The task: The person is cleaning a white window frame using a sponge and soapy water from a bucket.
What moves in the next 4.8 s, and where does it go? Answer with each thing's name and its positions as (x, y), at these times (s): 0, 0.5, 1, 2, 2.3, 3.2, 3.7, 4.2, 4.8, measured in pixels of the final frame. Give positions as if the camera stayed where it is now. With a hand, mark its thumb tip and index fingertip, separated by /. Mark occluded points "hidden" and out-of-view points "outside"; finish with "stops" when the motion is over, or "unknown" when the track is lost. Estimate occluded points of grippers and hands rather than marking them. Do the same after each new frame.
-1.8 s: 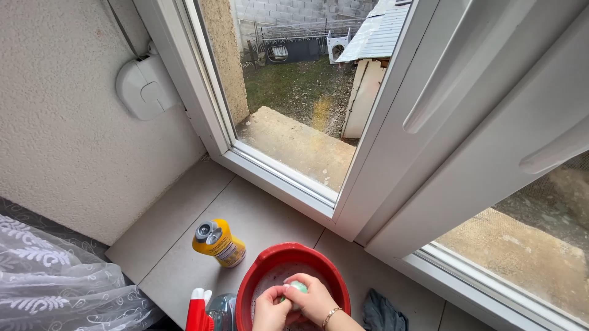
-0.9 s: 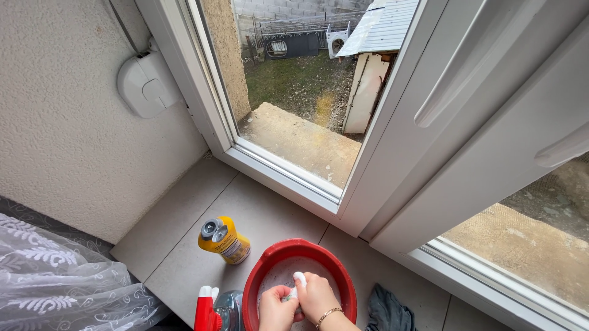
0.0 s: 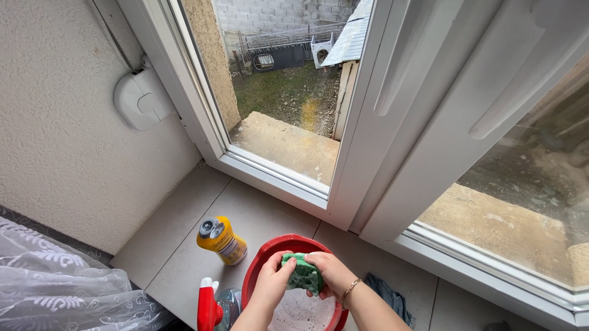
green sponge: (302, 273) (316, 282) (409, 277) hidden hidden hidden hidden hidden hidden
left hand: (292, 259)/(295, 254) (315, 298)/(315, 281) (385, 286)/(386, 266) unknown
right hand: (304, 255)/(297, 265) (324, 293)/(311, 276) (421, 300)/(407, 256) unknown

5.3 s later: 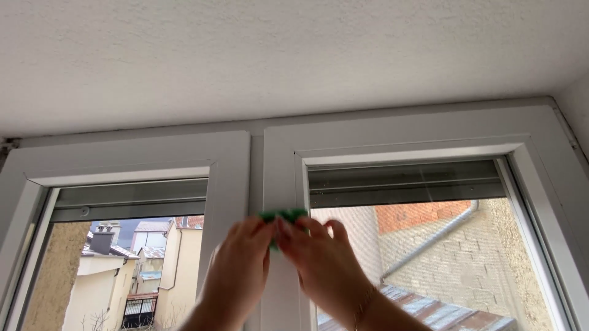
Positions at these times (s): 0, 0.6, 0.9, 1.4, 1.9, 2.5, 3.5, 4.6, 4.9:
green sponge: (283, 217) (281, 173) (279, 137) (283, 170) (294, 136) (308, 132) (470, 118) (570, 157) (584, 185)
left hand: (265, 245)/(273, 232) (265, 198)/(271, 185) (265, 160)/(271, 149) (269, 192)/(276, 185) (280, 160)/(286, 147) (294, 153)/(298, 143) (453, 137)/(458, 124) (538, 181)/(556, 170) (557, 214)/(575, 205)
right hand: (301, 254)/(276, 237) (304, 203)/(279, 190) (298, 162)/(277, 153) (304, 201)/(277, 186) (310, 162)/(289, 151) (322, 161)/(307, 143) (497, 141)/(467, 125) outside/(569, 168) outside/(584, 202)

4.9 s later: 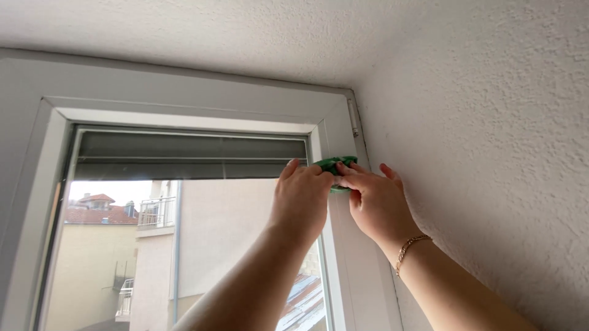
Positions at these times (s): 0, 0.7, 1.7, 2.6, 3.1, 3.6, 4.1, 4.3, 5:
green sponge: (336, 168) (345, 185) (347, 204) (366, 293) (374, 328) (367, 283) outside outside outside
left hand: (314, 194)/(329, 187) (323, 213)/(335, 199) (333, 227)/(345, 229) (350, 321)/outside outside (351, 312)/(354, 318) outside outside outside
right hand: (353, 188)/(336, 184) (359, 206)/(344, 198) (365, 216)/(359, 228) (363, 316)/(361, 323) outside (369, 308)/(359, 306) outside outside outside

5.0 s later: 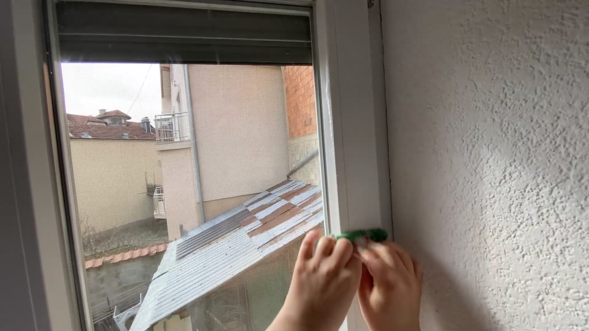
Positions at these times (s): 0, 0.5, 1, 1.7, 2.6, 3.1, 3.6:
green sponge: (360, 236) (351, 187) (360, 277) (360, 260) (356, 275) (358, 320) (353, 284)
left hand: (349, 258)/(351, 261) (340, 207)/(346, 208) (344, 289)/(348, 302) (343, 281)/(346, 290) (339, 294)/(343, 305) outside (334, 303)/(343, 313)
right hand: (363, 262)/(357, 249) (359, 202)/(350, 185) (364, 299)/(358, 282) (365, 282)/(359, 271) (360, 295)/(355, 287) outside/(357, 327) (359, 300)/(352, 295)

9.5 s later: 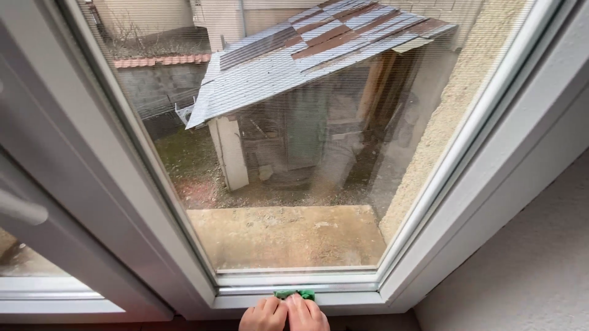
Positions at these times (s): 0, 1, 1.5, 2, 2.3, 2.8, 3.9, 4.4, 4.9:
green sponge: (294, 295) (249, 298) (333, 295) (364, 294) (333, 294) (240, 299) (342, 297) (374, 307) (360, 320)
left hand: (280, 300)/(280, 314) (239, 323)/(242, 319) (319, 317)/(326, 317) (353, 310)/(357, 313) (319, 311)/(322, 317) (223, 321)/(227, 327) (329, 316)/(333, 322) (363, 323)/(368, 323) outside
right hand: (290, 302)/(288, 297) (262, 329)/(246, 306) (335, 312)/(330, 301) (363, 313)/(362, 299) (330, 309)/(329, 298) (237, 314)/(231, 308) (344, 314)/(340, 305) outside/(377, 323) (359, 329)/(363, 330)

